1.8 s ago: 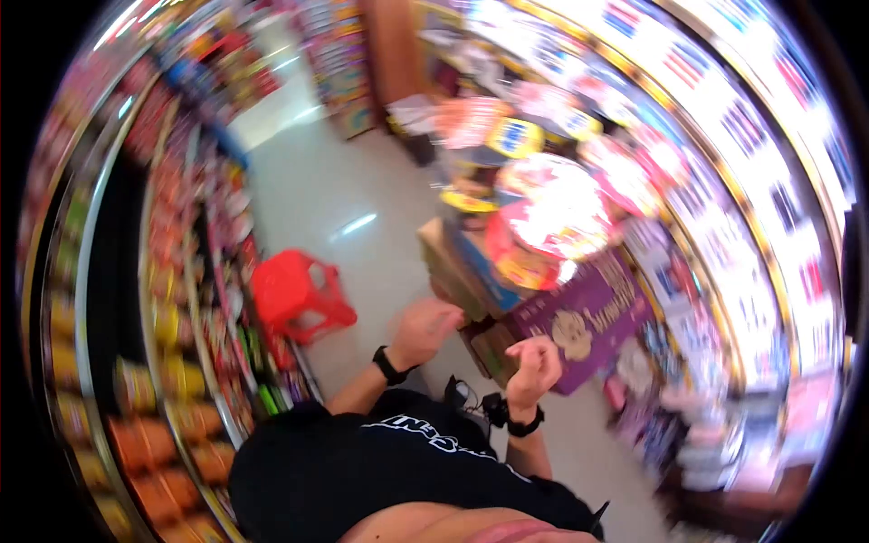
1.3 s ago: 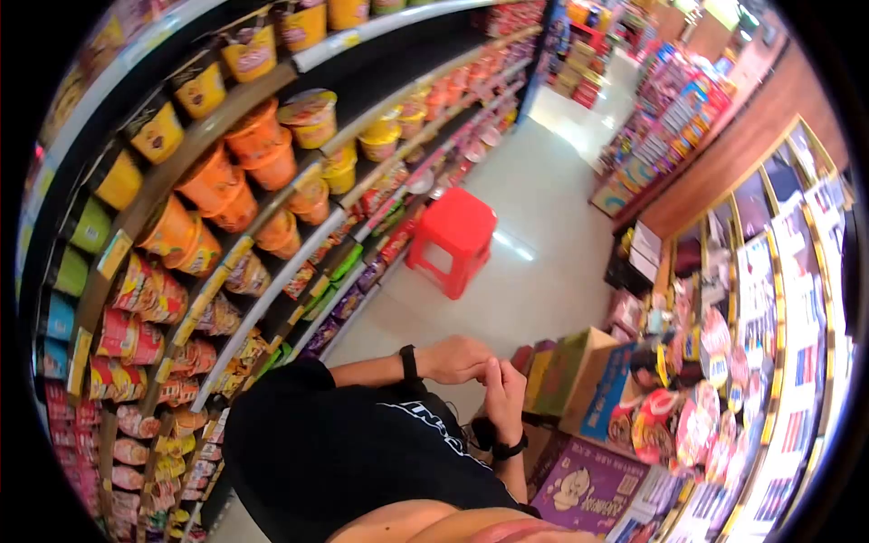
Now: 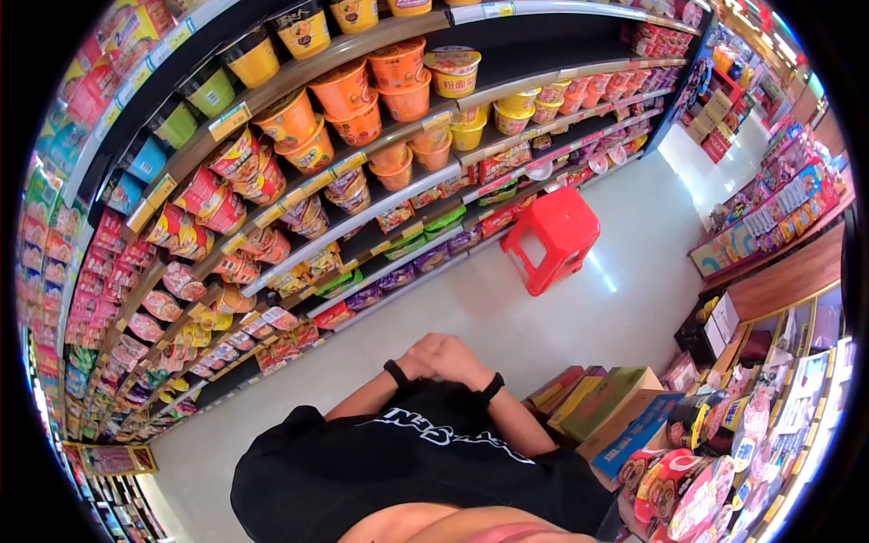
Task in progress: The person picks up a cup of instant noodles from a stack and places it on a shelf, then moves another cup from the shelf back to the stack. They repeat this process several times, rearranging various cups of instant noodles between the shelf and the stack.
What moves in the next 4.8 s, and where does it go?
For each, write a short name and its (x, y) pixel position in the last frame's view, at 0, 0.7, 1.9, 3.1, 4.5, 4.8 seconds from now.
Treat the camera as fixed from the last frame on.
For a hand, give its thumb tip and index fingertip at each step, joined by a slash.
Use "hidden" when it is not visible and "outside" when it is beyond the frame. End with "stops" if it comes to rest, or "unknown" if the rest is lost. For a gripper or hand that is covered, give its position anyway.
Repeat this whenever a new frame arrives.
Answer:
left hand: (452, 363)/(454, 338) (408, 342)/(407, 331) (514, 269)/(517, 265) (559, 213)/(549, 206) (465, 302)/(456, 295) (444, 318)/(434, 307)
right hand: (410, 345)/(426, 349) (357, 326)/(382, 324) (501, 253)/(512, 277) (531, 199)/(545, 209) (426, 305)/(454, 301) (435, 326)/(450, 314)

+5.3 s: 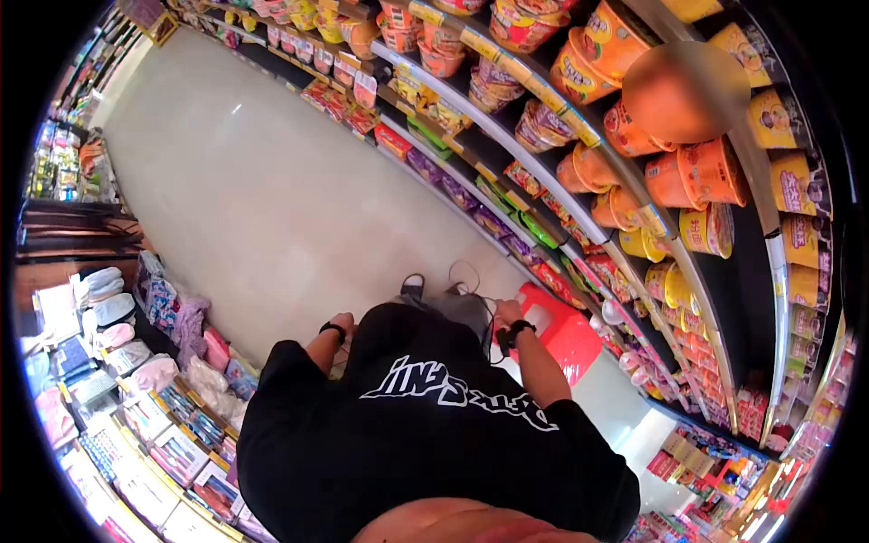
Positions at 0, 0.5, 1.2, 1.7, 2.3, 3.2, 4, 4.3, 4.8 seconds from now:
purple and cream noodle bowl: (497, 80) (497, 80) (497, 80) (497, 80) (490, 88) (496, 94) (498, 95) (498, 98) (487, 88)
left hand: (358, 321)/(350, 321) (368, 310)/(364, 307) (363, 300)/(360, 298) (366, 271)/(364, 267) (496, 86)/(483, 50) (488, 84)/(490, 66) (488, 86)/(487, 80) (487, 94)/(482, 90) (487, 92)/(496, 81)
right hand: (491, 300)/(491, 304) (486, 314)/(486, 321) (473, 293)/(474, 296) (467, 272)/(467, 278) (495, 88)/(513, 84) (490, 83)/(511, 78) (484, 83)/(514, 88) (488, 76)/(516, 77) (482, 74)/(501, 71)

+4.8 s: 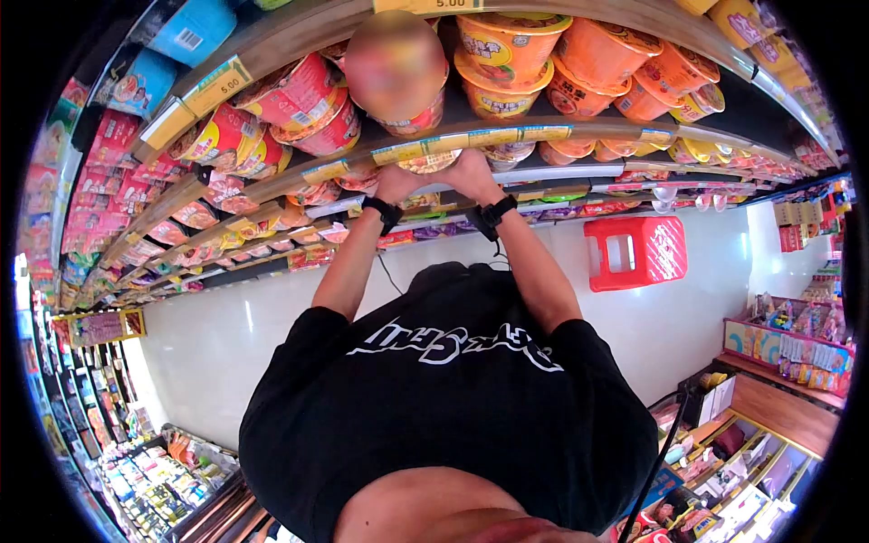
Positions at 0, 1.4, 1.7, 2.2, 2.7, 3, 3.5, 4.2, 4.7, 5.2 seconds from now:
left hand: (437, 170)/(430, 149) (427, 162)/(417, 150) (408, 163)/(399, 151) (425, 173)/(411, 159) (352, 168)/(337, 143) (324, 130)/(260, 117) (370, 144)/(342, 118) (402, 154)/(386, 86) (140, 148)/(109, 127) (126, 85)/(120, 77)
right hand: (426, 173)/(432, 149) (412, 164)/(413, 153) (410, 160)/(415, 147) (435, 165)/(454, 138) (406, 208)/(399, 163) (407, 134)/(424, 80) (389, 149)/(404, 99) (377, 146)/(387, 86) (167, 141)/(179, 59) (120, 105)/(134, 72)

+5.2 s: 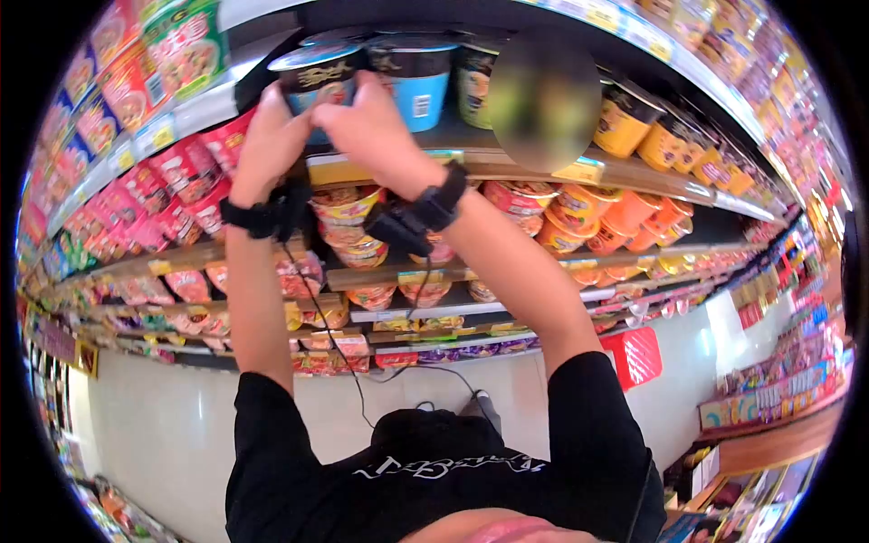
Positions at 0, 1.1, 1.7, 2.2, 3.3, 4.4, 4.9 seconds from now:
blue noodle cup with black rim: (319, 84) (778, 430) hidden hidden hidden hidden hidden
left hand: (328, 91)/(298, 76) (735, 466)/(760, 396) unknown
right hand: (319, 106)/(334, 86) (737, 488)/(783, 484) unknown

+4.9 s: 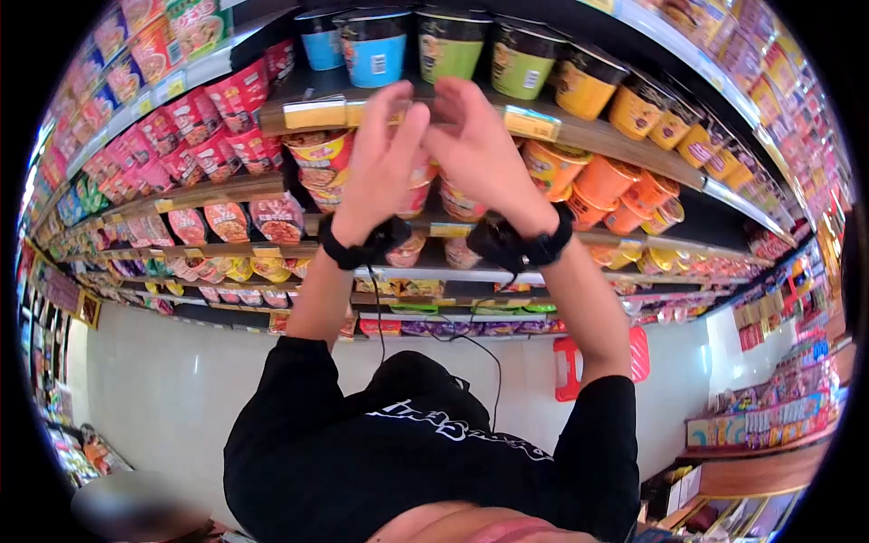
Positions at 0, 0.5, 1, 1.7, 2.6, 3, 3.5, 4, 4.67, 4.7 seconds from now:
blue noodle cup with black rim: (373, 49) (371, 40) (447, 58) hidden hidden hidden hidden hidden hidden hidden
left hand: (421, 110)/(410, 85) (383, 40)/(355, 27) (475, 106)/(391, 50) unknown
right hand: (419, 122)/(440, 82) (370, 58)/(382, 43) (473, 117)/(508, 61) unknown

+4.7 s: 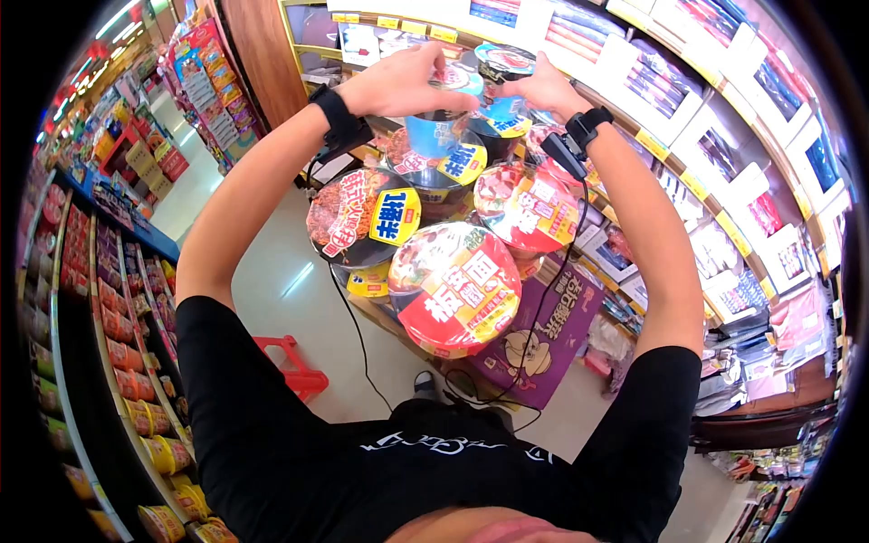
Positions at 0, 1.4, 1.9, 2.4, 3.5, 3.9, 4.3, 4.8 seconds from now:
blue noodle cup with black rim: (440, 111) (460, 188) stops
blue noodle cup with black rim: (502, 81) (506, 100) stops
blue noodle cup with black rim: hidden hidden hidden hidden hidden hidden (399, 501) (344, 182)
left hand: (472, 102)/(437, 69) outside unknown
right hand: (497, 86)/(528, 63) outside unknown

